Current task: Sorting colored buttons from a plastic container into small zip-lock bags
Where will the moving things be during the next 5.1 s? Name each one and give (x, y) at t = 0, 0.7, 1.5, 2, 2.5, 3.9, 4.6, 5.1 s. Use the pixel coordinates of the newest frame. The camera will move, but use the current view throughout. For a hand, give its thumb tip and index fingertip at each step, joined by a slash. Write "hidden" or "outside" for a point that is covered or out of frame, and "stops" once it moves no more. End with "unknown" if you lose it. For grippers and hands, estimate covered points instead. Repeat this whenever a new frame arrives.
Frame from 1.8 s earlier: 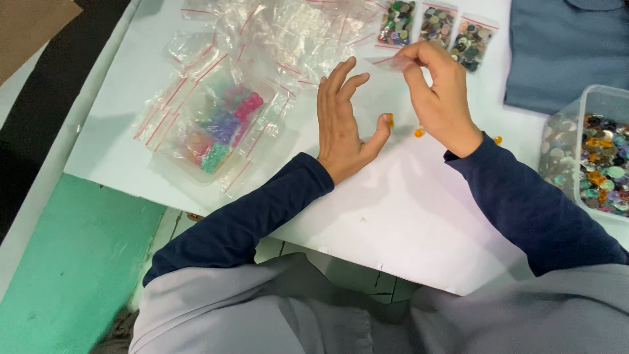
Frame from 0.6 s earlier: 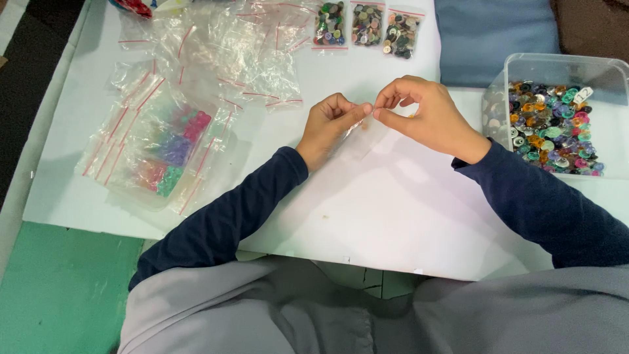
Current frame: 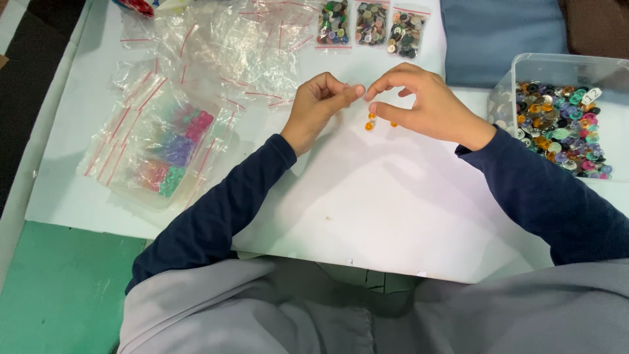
small clear zip-lock bag: (348, 114) (350, 113) (310, 84) (316, 91) (354, 129) (347, 120) (357, 124) (356, 122)
orange buttons: (337, 118) (337, 118) (337, 118) hidden hidden (346, 143) hidden hidden
orange buttons: (371, 121) hidden hidden hidden hidden (390, 73) hidden hidden
orange buttons: (394, 124) (394, 124) (394, 124) (394, 124) (394, 124) (394, 124) (394, 124) (398, 100)
left hand: (359, 89)/(340, 98) (351, 80)/(388, 101) (286, 53)/(315, 52) (297, 59)/(325, 59) (354, 106)/(379, 111) (345, 89)/(375, 95) (348, 97)/(380, 100) (341, 91)/(377, 98)
right hand: (371, 107)/(366, 100) (377, 91)/(369, 98) (350, 121)/(334, 104) (354, 105)/(344, 100) (364, 95)/(378, 95) (390, 78)/(382, 66) (390, 78)/(376, 75) (399, 123)/(395, 119)

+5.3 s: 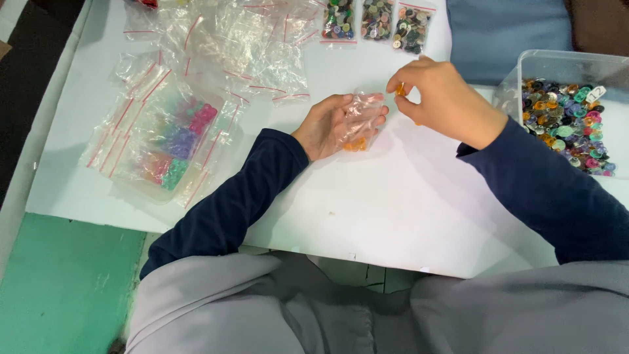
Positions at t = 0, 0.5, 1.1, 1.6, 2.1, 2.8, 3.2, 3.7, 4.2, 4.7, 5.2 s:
small clear zip-lock bag: (359, 123) (363, 128) (360, 125) (360, 124) (356, 122) (351, 109) (369, 129) (372, 132) (367, 124) (369, 132) (364, 110)
orange button: (430, 166) (430, 166) (430, 166) (430, 166) (430, 166) (425, 123) (422, 98) hidden hidden hidden hidden
orange buttons: (446, 121) (446, 121) (446, 121) (446, 121) (446, 121) (446, 121) hidden hidden hidden (386, 102) hidden
left hand: (352, 97)/(380, 100) (359, 107)/(381, 109) (350, 94)/(383, 100) (351, 94)/(382, 101) (346, 90)/(380, 96) (334, 80)/(369, 83) (360, 103)/(390, 109) (368, 110)/(395, 113) (353, 93)/(387, 102) (368, 111)/(393, 116) (349, 76)/(377, 83)
right hand: (399, 98)/(390, 92) (376, 112)/(369, 95) (430, 123)/(422, 109) (413, 136)/(404, 127) (401, 125)/(400, 128) (439, 161)/(428, 162) (413, 105)/(422, 101) (388, 101)/(379, 91) (450, 130)/(444, 126) (386, 107)/(386, 97) (379, 121)/(386, 91)

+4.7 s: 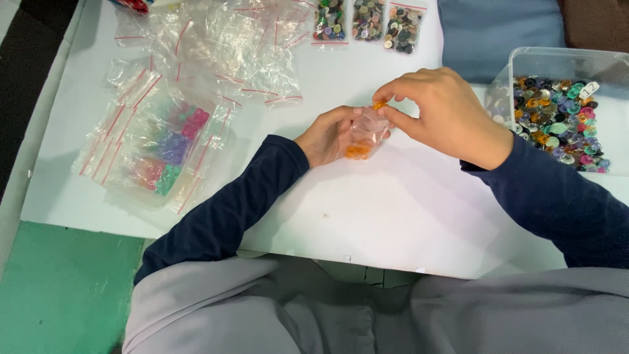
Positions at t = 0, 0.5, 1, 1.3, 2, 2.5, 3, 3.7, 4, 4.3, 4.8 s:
small clear zip-lock bag: (364, 134) (358, 112) (375, 95) (380, 92) (376, 93) (378, 95) (375, 92) (371, 95) (372, 86) (374, 88) (365, 91)
left hand: (362, 114)/(387, 117) (341, 78)/(370, 85) (359, 87)/(369, 93) (371, 111)/(371, 108) (369, 112)/(372, 109) (369, 122)/(369, 101) (367, 114)/(368, 113) (363, 114)/(358, 116) (368, 106)/(365, 112) (367, 109)/(365, 112) (364, 112)/(365, 109)
right hand: (379, 110)/(379, 100) (373, 123)/(380, 93) (373, 115)/(373, 109) (378, 110)/(379, 100) (375, 115)/(370, 100) (378, 118)/(370, 101) (381, 113)/(376, 99) (377, 113)/(375, 98) (369, 125)/(367, 100) stops

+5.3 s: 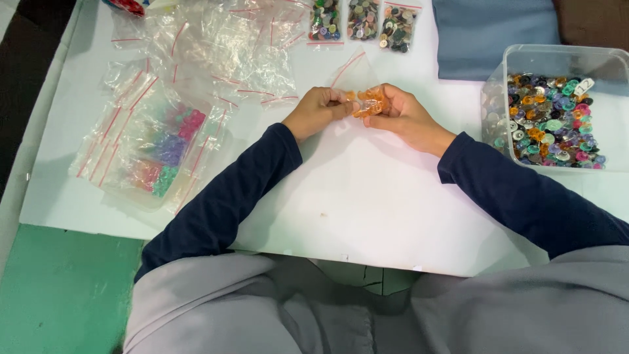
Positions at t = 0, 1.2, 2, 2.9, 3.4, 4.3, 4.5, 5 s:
left hand: (353, 107)/(354, 109) (352, 111)/(356, 90) (364, 107)/(358, 97) (355, 103)/(354, 93) (351, 103)/(352, 92) (359, 109)/(357, 95) (359, 98)/(359, 95) (358, 96)/(352, 103)
right hand: (365, 121)/(364, 102) (365, 118)/(369, 101) (370, 105)/(370, 100) (371, 101)/(367, 103) (375, 98)/(366, 99) stops

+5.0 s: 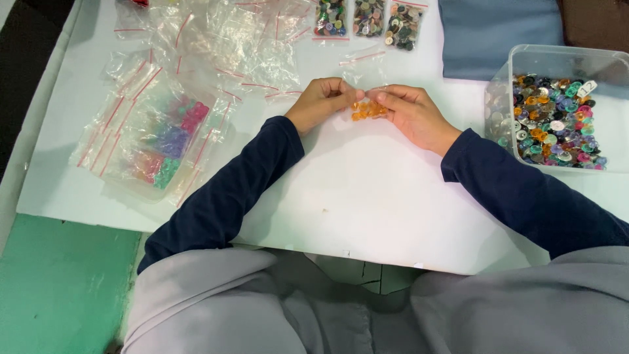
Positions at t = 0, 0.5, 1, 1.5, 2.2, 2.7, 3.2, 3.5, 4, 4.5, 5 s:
small clear zip-lock bag: (366, 87) (366, 87) (371, 85) (359, 88) (374, 91) stops
left hand: (363, 95)/(357, 102) (367, 110)/(362, 104) (374, 119)/(367, 108) (370, 114)/(372, 104) (376, 116)/(373, 105) (376, 115)/(370, 107) (369, 99)/(367, 102) (368, 101)/(366, 105) (368, 103)/(363, 108) (365, 105)/(364, 107) (362, 106)/(364, 108)
right hand: (378, 95)/(368, 92) (382, 93)/(370, 92) (380, 98)/(374, 94) (376, 103)/(369, 98) (379, 102)/(372, 100) (379, 99)/(372, 98) (378, 101)/(374, 98) (374, 103)/(372, 99) (371, 105)/(370, 103) stops

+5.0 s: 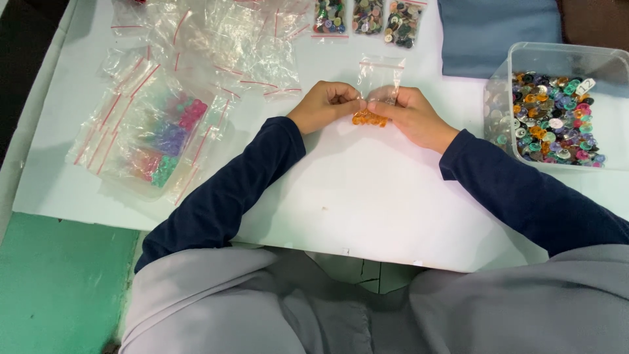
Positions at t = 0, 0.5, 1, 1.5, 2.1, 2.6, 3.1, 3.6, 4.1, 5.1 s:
small clear zip-lock bag: (377, 91) (380, 93) (369, 98) (370, 114) (369, 115) (367, 116) (368, 120) (371, 123) (367, 114) (356, 95)
left hand: (361, 106)/(363, 107) (364, 105)/(366, 105) (358, 111)/(361, 95) (362, 97)/(359, 102) (361, 89)/(357, 99) (359, 84)/(363, 99) (363, 89)/(358, 105) (369, 97)/(364, 110) (358, 76)/(360, 102) (359, 107)/(354, 113)
right hand: (369, 107)/(365, 103) (370, 106)/(366, 104) (380, 87)/(370, 91) (381, 88)/(377, 105) (387, 84)/(374, 103) (383, 89)/(370, 106) (373, 96)/(366, 109) (369, 102)/(370, 118) (382, 89)/(379, 103) (365, 120)/(361, 106)

